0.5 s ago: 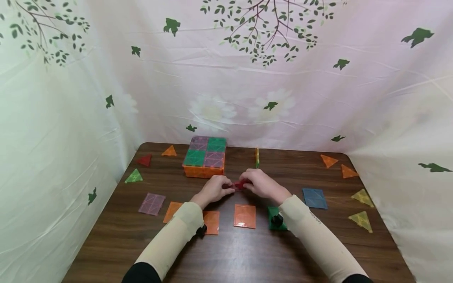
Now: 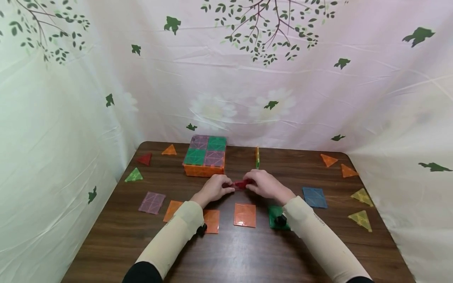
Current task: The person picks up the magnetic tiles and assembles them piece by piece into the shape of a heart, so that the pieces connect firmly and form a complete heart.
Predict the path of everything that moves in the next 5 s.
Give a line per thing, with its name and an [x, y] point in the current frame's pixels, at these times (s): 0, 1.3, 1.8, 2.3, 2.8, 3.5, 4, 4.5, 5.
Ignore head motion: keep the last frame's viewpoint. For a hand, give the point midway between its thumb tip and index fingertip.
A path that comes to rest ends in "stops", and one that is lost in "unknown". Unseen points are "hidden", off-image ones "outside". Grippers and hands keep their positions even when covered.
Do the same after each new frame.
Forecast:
purple triangle tile: [233, 186] [235, 188] [235, 188] [235, 187] [236, 188] [236, 187] [238, 188] [240, 190] [261, 159]
red triangle tile: [241, 185] [244, 187] [245, 188] [244, 187] [244, 187] [244, 186] [247, 187] [251, 188] [273, 163]
yellow triangle tile: [362, 219] hidden [354, 216] [337, 195] [281, 186] [255, 188] [256, 189] [259, 191] [278, 172]
right hand: [248, 186] [355, 214] [359, 219] [343, 201] [287, 190] [263, 190] [261, 190] [262, 191] [283, 171]

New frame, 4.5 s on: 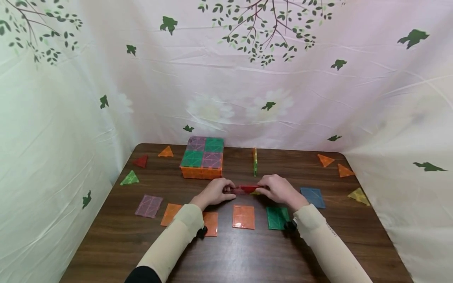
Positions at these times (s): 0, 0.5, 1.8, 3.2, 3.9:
purple triangle tile: [238, 191] [259, 160] hidden hidden hidden
red triangle tile: [248, 189] [270, 163] [264, 156] stops
yellow triangle tile: [258, 192] [276, 173] [265, 169] stops
left hand: [238, 195] [238, 194] [237, 195] [136, 176] [132, 184]
right hand: [260, 192] [281, 172] [268, 166] [354, 195] [361, 203]

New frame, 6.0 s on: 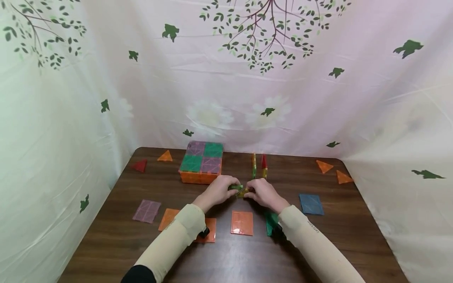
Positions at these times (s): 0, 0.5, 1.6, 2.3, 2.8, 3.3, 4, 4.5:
red triangle tile: [141, 166] [141, 166] [144, 166] [140, 177] [155, 181] [203, 192] [225, 193] [227, 193]
left hand: [243, 191] [239, 189] [143, 169] [141, 177] [160, 182] [208, 196] [229, 196] [229, 195]

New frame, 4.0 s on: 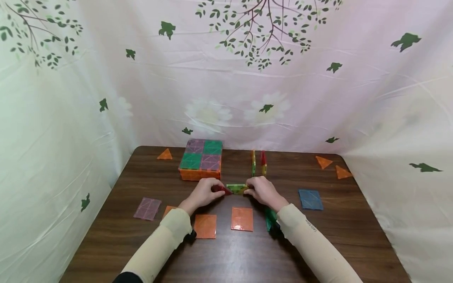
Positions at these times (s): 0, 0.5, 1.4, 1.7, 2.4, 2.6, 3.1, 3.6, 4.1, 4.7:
yellow triangle tile: [243, 190] [243, 190] [285, 159] [286, 160] [274, 168] [273, 168] [274, 169] [275, 171] stops
green triangle tile: [235, 188] [236, 188] [278, 151] [284, 152] [273, 160] stops
red triangle tile: [224, 190] [226, 190] [267, 144] [277, 147] [271, 156] stops
left hand: [228, 193] [228, 192] [225, 197] [225, 197] [225, 197] [225, 197] [225, 197] [225, 197] [222, 196] [201, 199]
right hand: [249, 194] [250, 194] [289, 164] [291, 162] [278, 174] [277, 174] [278, 175] [277, 178] [287, 185] [328, 172]

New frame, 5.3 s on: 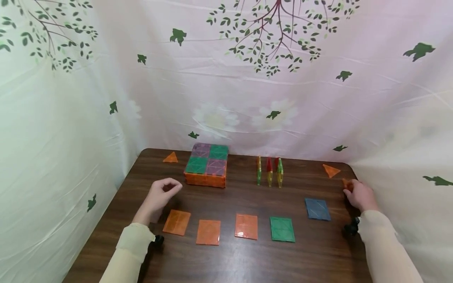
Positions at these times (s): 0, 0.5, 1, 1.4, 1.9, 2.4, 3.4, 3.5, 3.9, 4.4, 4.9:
orange triangle tile: [171, 158] [171, 158] [173, 158] [168, 168] [169, 181] [198, 188] [242, 193] [242, 194] [242, 197] stops
orange triangle tile: [348, 185] [348, 191] [341, 194] [325, 186] [304, 185] [287, 186] [249, 193] [249, 193] [249, 197] stops
left hand: [183, 187] [170, 169] [173, 163] [172, 175] [169, 180] [199, 189] [246, 195] [246, 195] [246, 198] [246, 199] [244, 201]
right hand: [355, 189] [356, 194] [348, 194] [333, 189] [310, 188] [291, 188] [254, 193] [253, 194] [254, 197] [261, 194] [314, 167]

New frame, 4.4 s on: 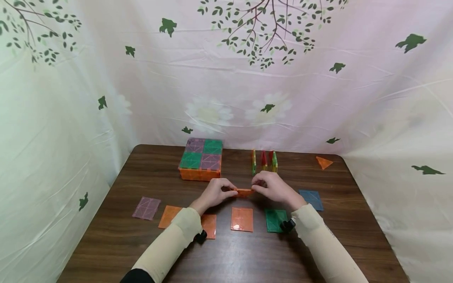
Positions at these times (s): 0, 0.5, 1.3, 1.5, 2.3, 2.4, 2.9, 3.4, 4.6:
orange triangle tile: [324, 163] [323, 166] [322, 170] [322, 171] [321, 173] [319, 170] [291, 179] [268, 190] [253, 193]
right hand: [256, 188] [308, 160] [328, 173] [329, 172] [325, 174] [322, 173] [299, 181] [275, 192] [257, 196]

